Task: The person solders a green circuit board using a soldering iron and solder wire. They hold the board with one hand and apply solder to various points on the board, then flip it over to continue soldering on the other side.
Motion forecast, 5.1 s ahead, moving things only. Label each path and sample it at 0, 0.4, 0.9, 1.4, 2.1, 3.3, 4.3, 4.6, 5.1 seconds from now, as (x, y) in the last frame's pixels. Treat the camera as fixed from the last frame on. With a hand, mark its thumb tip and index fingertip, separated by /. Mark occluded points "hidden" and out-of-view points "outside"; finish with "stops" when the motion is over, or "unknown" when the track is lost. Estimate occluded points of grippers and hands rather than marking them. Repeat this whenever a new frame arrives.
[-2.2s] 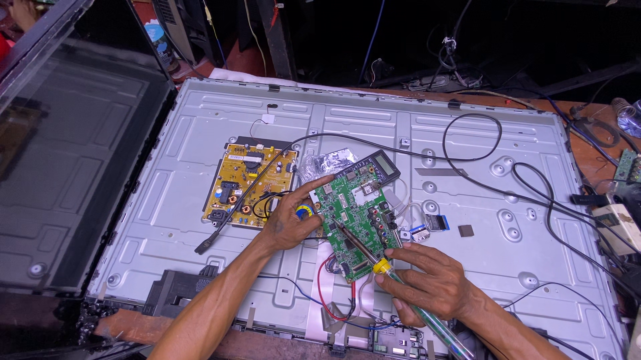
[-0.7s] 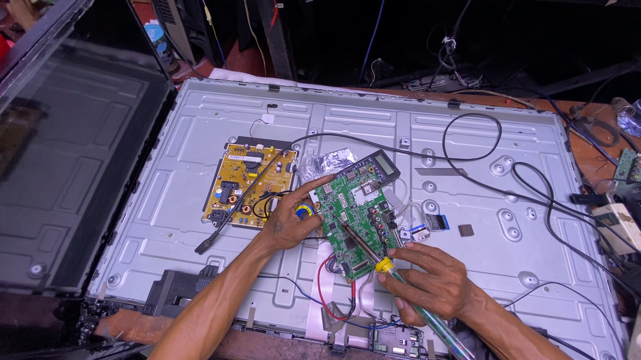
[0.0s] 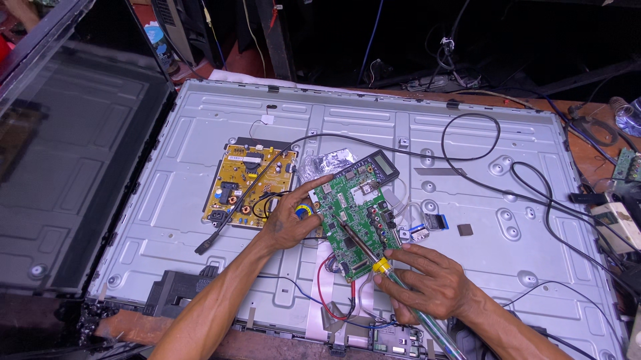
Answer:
green circuit board: (354, 220) (355, 220) (351, 223) (352, 217) (378, 209) (392, 200) (407, 211) (403, 196) (404, 202)
soldering iron with yellow collar: (397, 283) (400, 280) (403, 246) (406, 237) (456, 220) (466, 223) (484, 196) (480, 195) (471, 196)
blue and yellow solder wire spool: (302, 212) (303, 211) (303, 214) (297, 219) (293, 209) (315, 219) (323, 218) (317, 212) (313, 211)
left hand: (317, 217)/(332, 179) (317, 216)/(333, 178) (316, 220)/(332, 179) (309, 206)/(316, 168) (318, 205)/(323, 186) (340, 224)/(334, 177) (348, 219)/(345, 211) (340, 208)/(337, 212) (337, 207)/(337, 212)
right hand: (397, 294)/(377, 279) (403, 291)/(380, 276) (392, 255)/(384, 245) (382, 275)/(390, 238) (436, 233)/(444, 214) (444, 225)/(460, 223) (468, 189)/(483, 181) (465, 202)/(482, 183) (453, 211)/(472, 186)

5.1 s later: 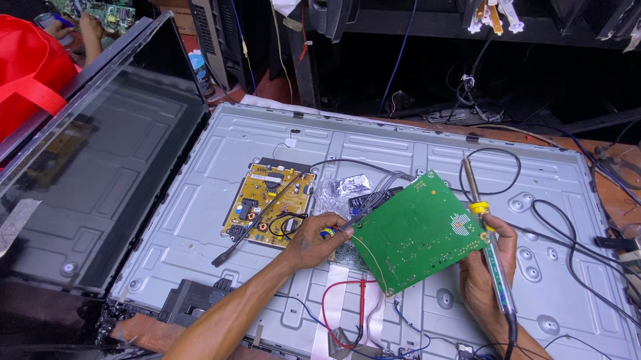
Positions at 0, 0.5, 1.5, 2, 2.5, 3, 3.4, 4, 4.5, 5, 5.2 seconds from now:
green circuit board: (418, 231) (406, 223) (404, 212) (400, 220) (378, 236) (368, 232) (361, 232) stops
soldering iron with yellow collar: (487, 231) (486, 248) (469, 227) (468, 228) (445, 234) (479, 260) (464, 290) (465, 287) (472, 228) (469, 185) (464, 257)
blue and yellow solder wire spool: (327, 233) (323, 227) (335, 242) (334, 246) (329, 236) (322, 231) (316, 228) stops
left hand: (351, 231)/(351, 236) (346, 221)/(345, 229) (359, 245)/(350, 247) (360, 257)/(347, 242) (356, 240)/(359, 228) (347, 233)/(354, 218) (339, 233)/(348, 217) (336, 236)/(345, 223) stops
right hand: (467, 244)/(488, 220) (467, 236)/(473, 224) (437, 247)/(466, 217) (437, 246)/(463, 213) (418, 257)/(435, 220) (479, 266)/(471, 244) (458, 283)/(452, 271) (458, 281)/(451, 271) (459, 227)/(462, 206) (453, 182)/(460, 157) (451, 259)/(459, 237)

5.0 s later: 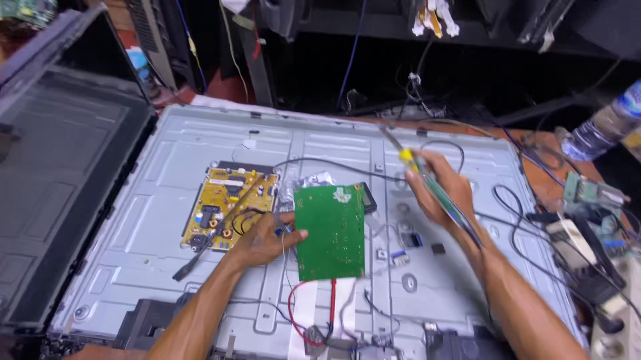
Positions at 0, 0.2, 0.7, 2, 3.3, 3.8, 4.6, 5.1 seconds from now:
soldering iron with yellow collar: (424, 176) (424, 242) (390, 288) (384, 294) (384, 294) (389, 301) (383, 301) (381, 302)
right hand: (410, 174)/(414, 150) (413, 245)/(418, 224) (378, 288)/(373, 286) (368, 315)/(370, 292) (364, 313)/(368, 290) (367, 308)/(376, 300) (363, 308)/(369, 300) (363, 308)/(369, 301)

